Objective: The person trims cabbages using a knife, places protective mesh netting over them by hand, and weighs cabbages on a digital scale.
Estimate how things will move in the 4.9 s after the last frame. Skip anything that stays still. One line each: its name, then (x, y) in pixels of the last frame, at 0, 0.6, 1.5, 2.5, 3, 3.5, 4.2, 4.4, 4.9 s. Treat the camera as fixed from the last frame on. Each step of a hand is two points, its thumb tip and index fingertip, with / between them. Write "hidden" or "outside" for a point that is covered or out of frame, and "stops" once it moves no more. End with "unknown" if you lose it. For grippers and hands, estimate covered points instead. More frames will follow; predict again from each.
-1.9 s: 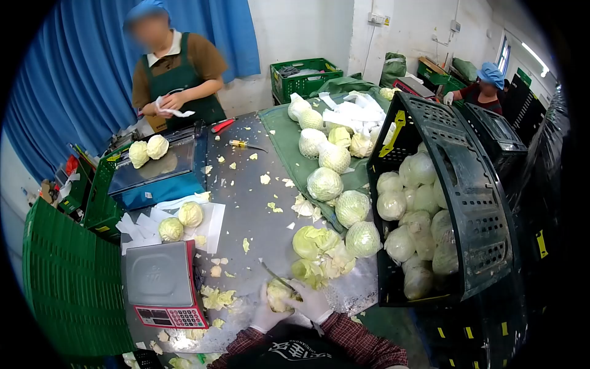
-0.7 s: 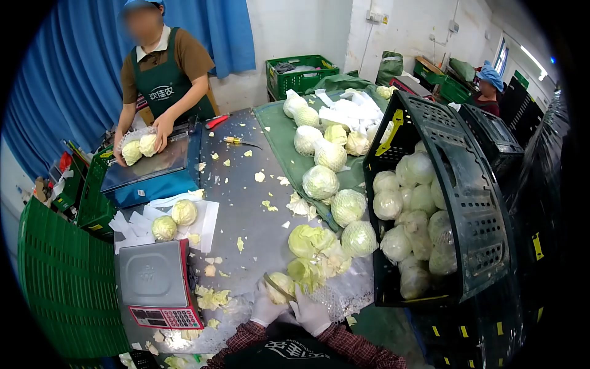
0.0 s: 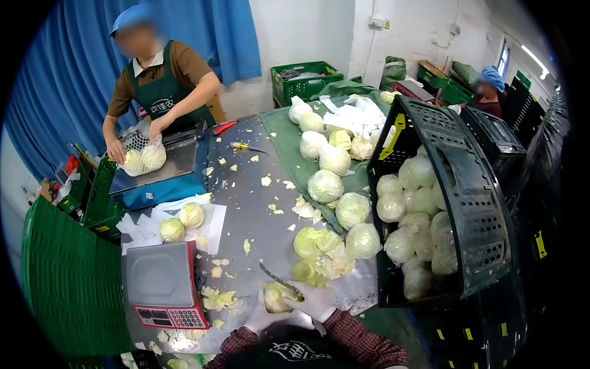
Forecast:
curved knife with yellow handle: (282, 281) (339, 255) (272, 353) (295, 259) (291, 262) (287, 265) (295, 265) (288, 256) (295, 269)
pale green cabbage: (277, 297) (269, 296) (253, 277) (247, 290) (238, 270) (252, 281) (255, 271) (257, 286) (197, 280)
loose outer cabbage leaf: hidden (310, 262) (321, 249) stops
loose green cabbage leaf: hidden hidden (274, 279) (303, 285) stops
left hand: (291, 314)/(266, 285) (279, 319)/(252, 272) (264, 301)/(243, 260) (226, 300)/(247, 269) (226, 274)/(232, 257) (217, 269)/(241, 257) (238, 283)/(242, 257) (229, 285)/(248, 264) (169, 286)/(188, 266)
right hand: (285, 304)/(290, 281) (326, 260)/(329, 251) (284, 342)/(274, 330) (286, 273)/(287, 250) (254, 366)/(233, 353) (272, 287)/(266, 265) (286, 277)/(281, 273) (282, 270)/(285, 251) (284, 277)/(291, 257)

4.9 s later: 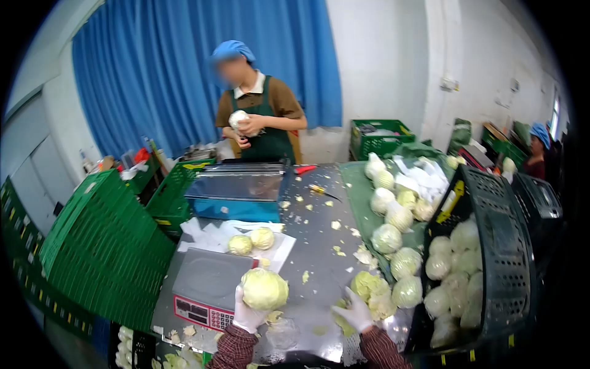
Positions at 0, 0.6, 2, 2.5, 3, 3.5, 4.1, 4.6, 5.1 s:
curved knife with yellow handle: (350, 299) (349, 312) hidden (378, 278) (397, 293) (402, 306) (408, 321) (379, 330) (318, 332)
pale green cabbage: (265, 289) (210, 275) (222, 280) (343, 299) (373, 265) (372, 241) (369, 221) stops
pale green cabbage: (406, 264) (406, 264) (406, 264) (406, 264) (406, 264) (406, 264) (410, 256) (347, 286) (308, 331)
white foam mesh net: (406, 264) (406, 264) (406, 264) (406, 264) (406, 264) (406, 264) (411, 256) (349, 287) (308, 331)
clear plastic wrap: hidden hidden hidden hidden hidden (404, 266) (411, 255) (347, 286) (271, 331)
left hand: (238, 286)/(259, 275) (223, 281)/(188, 268) (233, 289)/(204, 273) (324, 294)/(349, 282) (369, 251)/(378, 248) unknown
right hand: (335, 306)/(346, 291) (340, 319)/(346, 309) (340, 324)/(340, 304) (363, 281)/(369, 269) (385, 291)/(393, 282) unknown

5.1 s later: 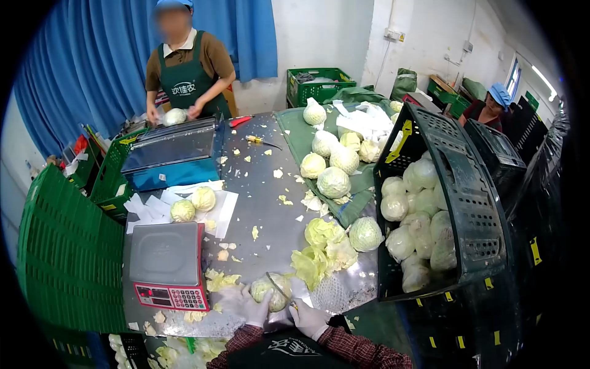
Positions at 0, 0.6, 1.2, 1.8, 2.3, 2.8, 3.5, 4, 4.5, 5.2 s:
curved knife with yellow handle: (281, 292) (282, 287) (278, 269) (289, 259) (378, 229) (314, 260) (278, 255) (279, 256) (280, 257) (340, 241)
pale green cabbage: (271, 292) (273, 286) (267, 293) (270, 277) (280, 258) (270, 259) (262, 265) (256, 270) (245, 261) (229, 251)
white foam mesh net: (271, 292) (272, 282) (267, 291) (269, 276) (312, 260) (292, 261) (278, 257) (262, 252) (259, 248) (300, 256)
clear plastic wrap: (234, 299) (224, 289) stops
left hand: (272, 293)/(248, 284) (283, 298)/(258, 269) (275, 308)/(251, 278) (267, 286)/(268, 279) (246, 259)/(277, 240) (262, 274)/(256, 245) (292, 285)/(293, 272) (255, 259)/(268, 244) (230, 262)/(229, 246) (202, 253)/(235, 238)
right hand: (290, 308)/(293, 299) (293, 302)/(299, 299) (278, 284)/(284, 278) (280, 285)/(284, 289) (369, 253)/(364, 262) (309, 262)/(309, 250) (273, 296)/(285, 292) (394, 264)/(394, 265) (259, 273)/(274, 248) (337, 254)/(349, 241)

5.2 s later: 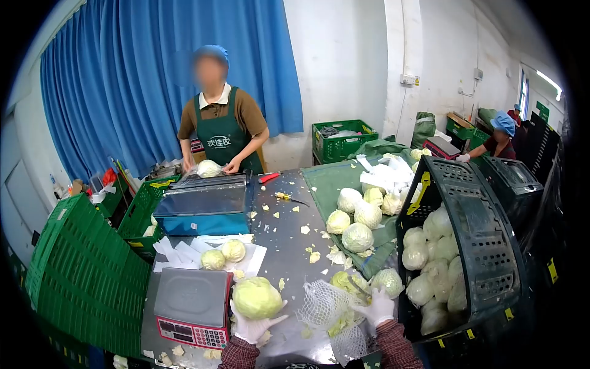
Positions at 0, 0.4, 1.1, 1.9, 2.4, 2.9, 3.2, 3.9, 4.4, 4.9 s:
curved knife with yellow handle: (361, 292) (319, 310) (310, 331) (309, 318) (318, 315) (326, 320) (290, 332) (296, 312) (303, 329) (321, 309)
pale green cabbage: (257, 299) (296, 320) (308, 324) (306, 319) (305, 326) (309, 329) (297, 332) (292, 320) (299, 322) (301, 324)
white foam mesh net: (323, 305) (317, 285) stops
left hand: (233, 300)/(264, 289) (304, 334)/(280, 308) (317, 340)/(295, 314) (318, 332)/(294, 312) (313, 342)/(292, 317) (313, 345)/(300, 319) (307, 343)/(289, 323) (297, 332)/(274, 306) (310, 335)/(287, 309) (312, 340)/(287, 313)
right hand: (358, 303)/(369, 291) (323, 322)/(329, 310) (319, 345)/(325, 331) (323, 322)/(330, 310) (313, 328)/(323, 319) (322, 324)/(330, 318) (309, 333)/(313, 325) (300, 326)/(304, 308) (309, 339)/(316, 324) (322, 311)/(333, 294)

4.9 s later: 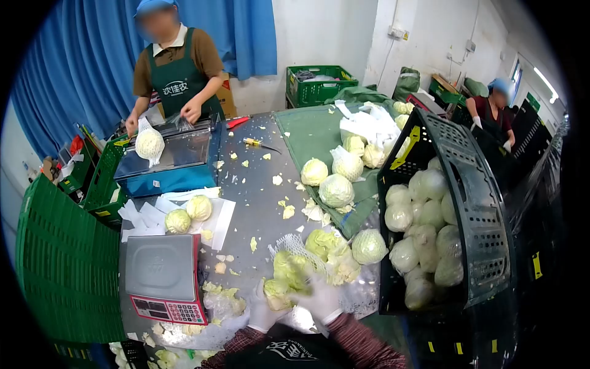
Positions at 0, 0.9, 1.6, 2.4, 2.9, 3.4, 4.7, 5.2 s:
curved knife with yellow handle: (300, 280) (267, 281) (292, 271) (272, 294) (334, 246) (270, 293) (261, 271) (281, 284)
pale green cabbage: (277, 293) (276, 301) (265, 287) (266, 283) (268, 287) (263, 300) (225, 284) (151, 266)
left hand: (291, 311)/(262, 281) (283, 315)/(262, 286) (270, 308)/(257, 272) (281, 297)/(252, 270) (282, 303)/(252, 277) (276, 316)/(250, 287) (199, 287)/(214, 270) (150, 263)/(139, 260)
right hand: (301, 283)/(313, 261) (277, 295)/(279, 284) (297, 289)/(303, 280) (281, 307)/(287, 290) (315, 261)/(323, 246) (281, 302)/(283, 293) (249, 282)/(244, 275) (276, 296)/(271, 287)

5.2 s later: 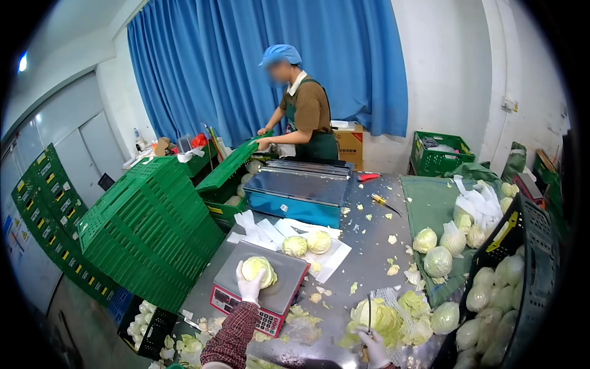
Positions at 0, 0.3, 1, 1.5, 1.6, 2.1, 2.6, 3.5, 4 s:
curved knife with yellow handle: (369, 325) (370, 326) (375, 324) (374, 324) (375, 324) (381, 326) (375, 312) (363, 309) (402, 307)
pale green cabbage: (257, 272) (260, 271) (253, 280) (253, 280) (253, 280) (253, 280) (295, 291) (331, 295) (341, 298)
left hand: (259, 269)/(247, 263) (274, 278)/(244, 261) (277, 296)/(237, 275) (276, 295)/(235, 275) (275, 294)/(235, 275) (273, 290)/(235, 270) (273, 281)/(292, 275) (335, 308)/(304, 276) (319, 290)/(341, 283)
right hand: (360, 333)/(358, 325) (363, 337)/(361, 332) (366, 339)/(363, 336) (367, 339)/(364, 337) (367, 339)/(364, 337) (365, 344)/(367, 339) (357, 329)/(357, 318) (343, 314)/(352, 312) (383, 320)/(386, 315)

